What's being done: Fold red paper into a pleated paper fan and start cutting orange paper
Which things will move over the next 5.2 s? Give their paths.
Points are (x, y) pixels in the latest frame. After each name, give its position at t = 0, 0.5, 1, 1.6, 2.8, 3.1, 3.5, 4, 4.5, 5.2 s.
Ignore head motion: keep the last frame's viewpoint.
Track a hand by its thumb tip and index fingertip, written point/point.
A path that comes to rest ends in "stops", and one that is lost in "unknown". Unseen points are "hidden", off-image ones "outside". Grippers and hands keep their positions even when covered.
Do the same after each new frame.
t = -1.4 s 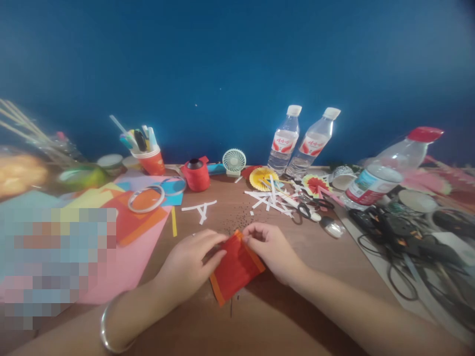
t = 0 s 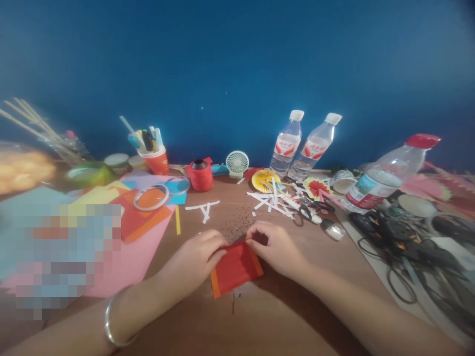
left hand: (223, 248)/(230, 249) (218, 248)/(227, 251) (215, 255)/(224, 257) (218, 258)/(222, 260) (217, 262)/(221, 262) (210, 263)/(223, 262) (215, 259)/(225, 261) (219, 253)/(224, 257) (219, 261)/(222, 265) (221, 257)/(225, 261)
right hand: (252, 242)/(248, 245) (259, 240)/(254, 244) (251, 241)/(250, 247) (253, 249)/(255, 253) (254, 251)/(253, 254) (253, 249)/(252, 254) (253, 248)/(254, 255) (255, 245)/(254, 252) (255, 252)/(259, 258) (258, 252)/(256, 255)

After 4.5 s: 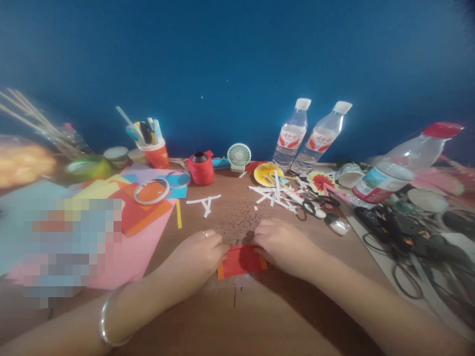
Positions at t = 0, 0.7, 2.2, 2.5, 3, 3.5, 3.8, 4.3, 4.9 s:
red paper with orange edges: (241, 260) (241, 261) (235, 245) (237, 249) (235, 260) (235, 261) (235, 260) (237, 272) (236, 272)
left hand: (220, 256)/(223, 260) (222, 251)/(227, 255) (223, 235)/(222, 240) (222, 239)/(225, 241) (226, 251)/(233, 249) (229, 258)/(231, 257) (230, 260)/(230, 259) (228, 259)/(231, 258) (230, 264)/(230, 267)
right hand: (257, 247)/(261, 253) (260, 246)/(258, 249) (250, 235)/(245, 237) (250, 235)/(246, 238) (246, 242)/(245, 246) (241, 262)/(239, 250) (242, 260)/(238, 250) (244, 257)/(239, 252) (242, 261)/(242, 258)

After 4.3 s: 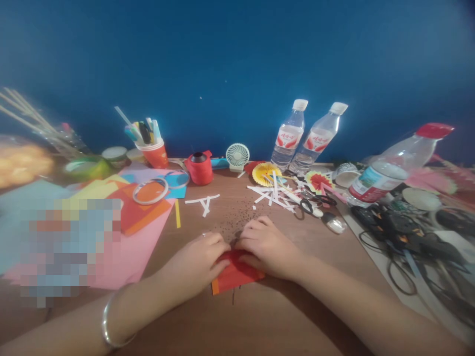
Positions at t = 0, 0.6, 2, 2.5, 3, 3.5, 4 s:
red paper with orange edges: (235, 271) (234, 271) (233, 256) (237, 251) (234, 248) (237, 237) (237, 234)
left hand: (226, 258)/(229, 257) (228, 262)/(228, 266) (226, 256)/(231, 255) (220, 243)/(227, 246) (220, 243)/(224, 248) (217, 235)/(223, 237) (216, 234)/(225, 231)
right hand: (242, 256)/(237, 251) (240, 259)/(240, 256) (247, 249)/(245, 252) (245, 256)/(242, 243) (248, 248)/(241, 242) (247, 234)/(247, 213) (256, 215)/(258, 206)

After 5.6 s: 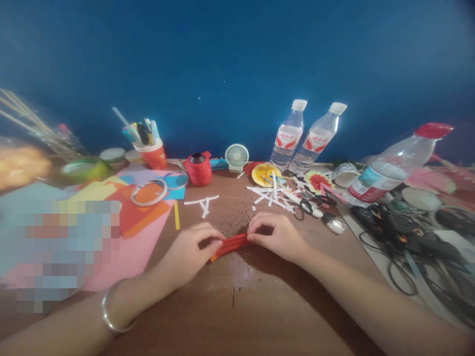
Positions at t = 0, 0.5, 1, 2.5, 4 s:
red paper with orange edges: (231, 245) (234, 248) (236, 248) (234, 240) (235, 235)
left hand: (219, 241)/(225, 244) (215, 243)/(225, 244) (216, 251)/(222, 249) (220, 239)/(225, 238) (225, 241)/(232, 236)
right hand: (249, 237)/(250, 238) (252, 238)/(250, 242) (252, 242)/(257, 248) (244, 243)/(238, 227) (235, 243)/(239, 236)

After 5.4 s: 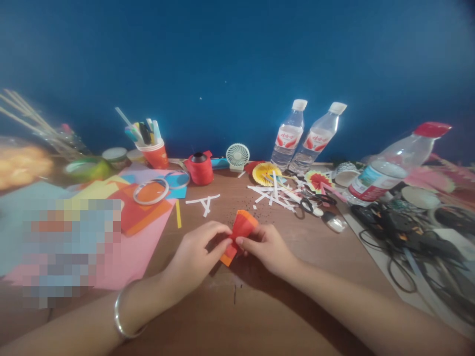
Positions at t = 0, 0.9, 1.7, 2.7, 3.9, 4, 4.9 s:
red paper with orange edges: (239, 233) (239, 231) (243, 230) (242, 230) (243, 228) (245, 227) (253, 234)
left hand: (226, 239)/(230, 238) (230, 245)/(233, 232) (233, 256)/(237, 233) (229, 241)/(231, 235) (225, 242)/(229, 239) (226, 241)/(229, 239) (229, 245)/(233, 248)
right hand: (237, 241)/(239, 250) (239, 242)/(232, 243) (237, 253)/(231, 254) (235, 254)/(230, 251) (232, 257)/(228, 258) (232, 256)/(230, 261) (233, 254)/(242, 257)

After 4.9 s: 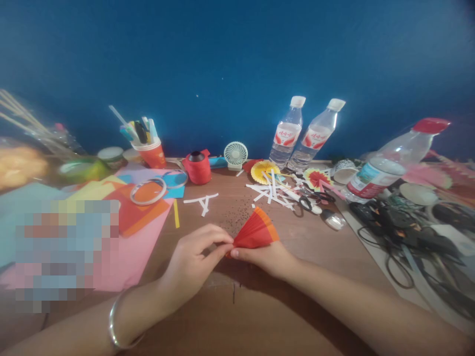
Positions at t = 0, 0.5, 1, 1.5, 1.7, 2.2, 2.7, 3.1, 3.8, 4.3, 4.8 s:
red paper with orange edges: (252, 233) (252, 229) (243, 240) (241, 240) (239, 242) (238, 238) (237, 238) (237, 242) (235, 246) (235, 249) (234, 251)
left hand: (228, 245)/(232, 248) (227, 244)/(231, 243) (217, 240)/(226, 240) (219, 243)/(229, 245) (223, 243)/(230, 242) (226, 243)/(225, 244) (228, 243)/(227, 246) (224, 239)/(227, 243) (220, 242)/(228, 244) (216, 246)/(226, 249) (221, 249)/(226, 252)
right hand: (232, 254)/(240, 256) (236, 248)/(234, 233) (246, 240)/(237, 220) (241, 249)/(239, 238) (240, 247)/(238, 239) (244, 244)/(241, 235) (243, 240)/(241, 237) (243, 237)/(241, 239) (247, 239)/(240, 240) (248, 241)/(244, 244) (247, 245)/(243, 247)

